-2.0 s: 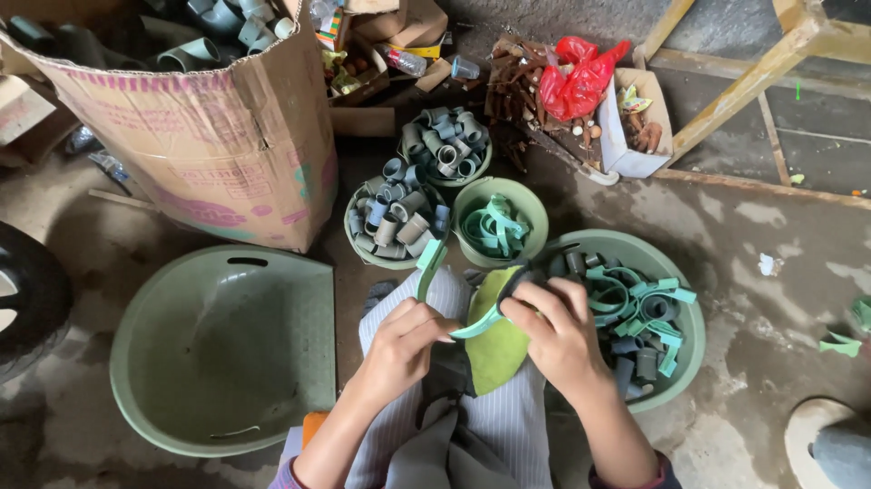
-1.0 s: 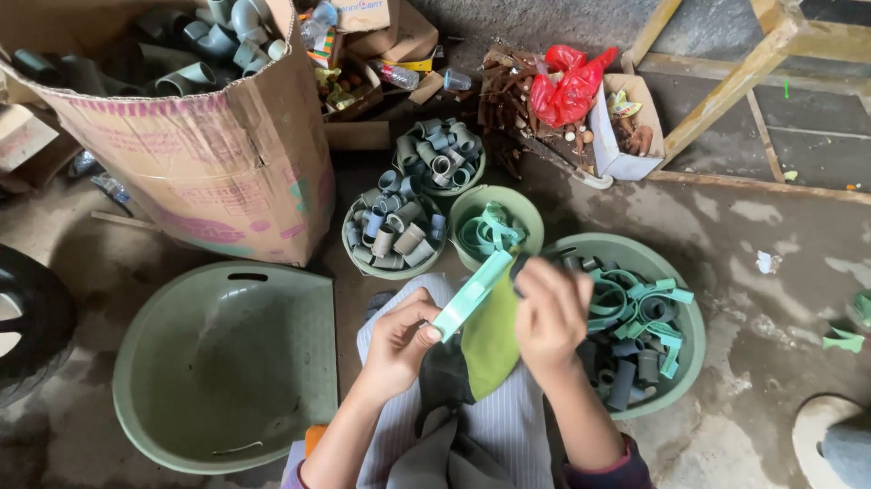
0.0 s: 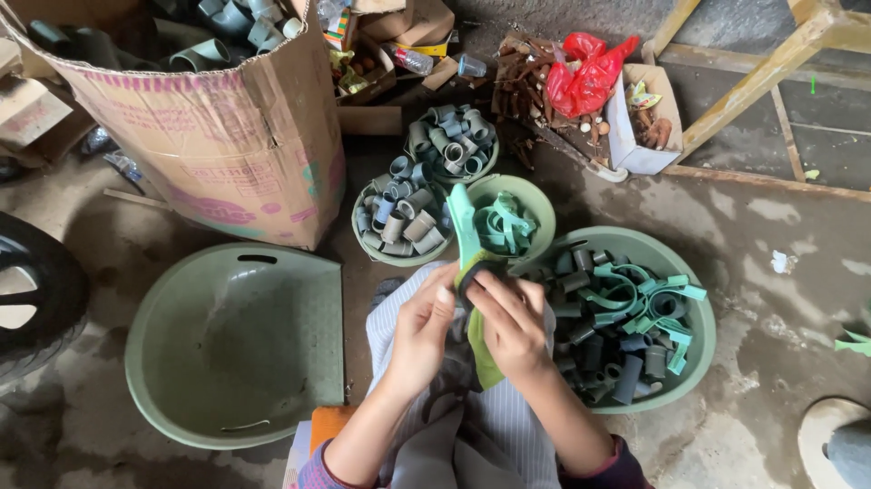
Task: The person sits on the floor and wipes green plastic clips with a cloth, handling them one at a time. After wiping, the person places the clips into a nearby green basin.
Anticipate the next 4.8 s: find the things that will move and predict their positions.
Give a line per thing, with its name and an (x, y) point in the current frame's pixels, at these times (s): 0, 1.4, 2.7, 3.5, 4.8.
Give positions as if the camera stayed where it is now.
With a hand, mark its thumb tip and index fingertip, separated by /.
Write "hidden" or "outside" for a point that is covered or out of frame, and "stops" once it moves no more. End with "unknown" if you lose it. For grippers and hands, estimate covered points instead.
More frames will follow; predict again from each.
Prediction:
green curved plastic clip: (468, 247) (465, 290) (487, 259) (490, 265) (483, 286)
green and black cloth: (483, 323) (489, 323) (507, 311) (502, 322) (498, 307)
left hand: (449, 284)/(472, 260) (432, 279)/(426, 264) (441, 278)/(442, 258) (438, 285)/(443, 266) (469, 328)/(478, 340)
right hand: (485, 294)/(467, 291) (503, 323)/(489, 330) (544, 279)/(558, 259) (541, 276)/(524, 269) (487, 342)/(466, 332)

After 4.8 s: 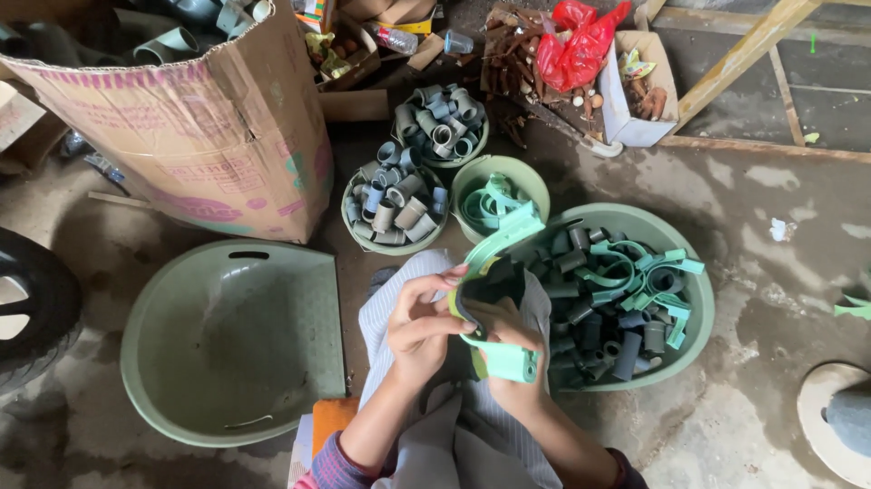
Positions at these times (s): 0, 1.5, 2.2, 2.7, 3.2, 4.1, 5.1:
green curved plastic clip: (474, 272) (477, 291) (467, 342) (483, 305) (467, 288) (459, 299) (473, 315)
green and black cloth: (490, 292) (502, 308) (490, 308) (491, 311) (476, 334) (483, 311) (470, 331)
left hand: (460, 315)/(470, 327) (456, 340)/(472, 346) (451, 320)/(471, 336) (427, 302)/(442, 246) (455, 253)/(478, 258) (452, 239)/(473, 250) (460, 259)/(460, 222)
right hand: (480, 329)/(459, 319) (571, 262)/(521, 258) (506, 334)/(497, 335) (491, 338)/(479, 334) (475, 372)/(456, 378) (477, 332)/(454, 330) (472, 276)/(459, 258)

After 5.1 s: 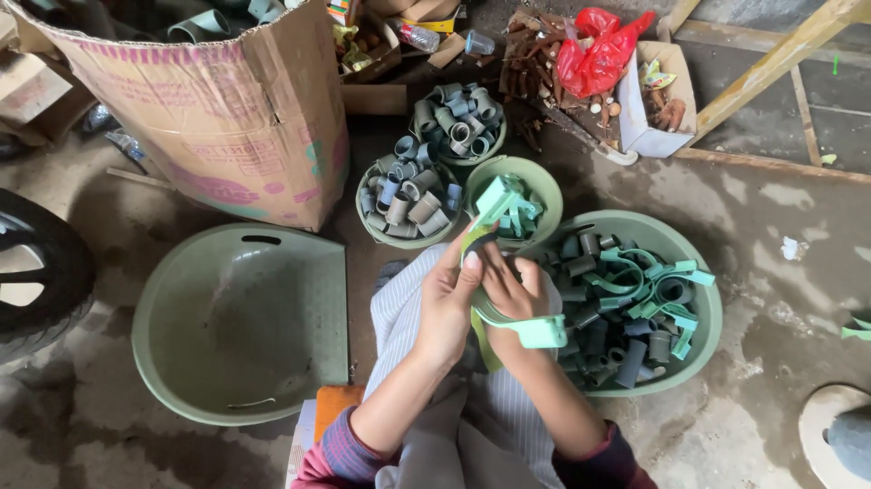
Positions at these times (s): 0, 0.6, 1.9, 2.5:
green curved plastic clip: (487, 310) (518, 311) (434, 239) (538, 244)
green and black cloth: (483, 326) (496, 308) (482, 303) (497, 319)
left hand: (479, 253)/(480, 217) (485, 272)/(484, 229) (430, 243)/(473, 221) (501, 262)/(520, 237)
right hand: (488, 272)/(477, 252) (494, 306)/(505, 292) (493, 390)/(480, 353) (528, 283)/(519, 281)

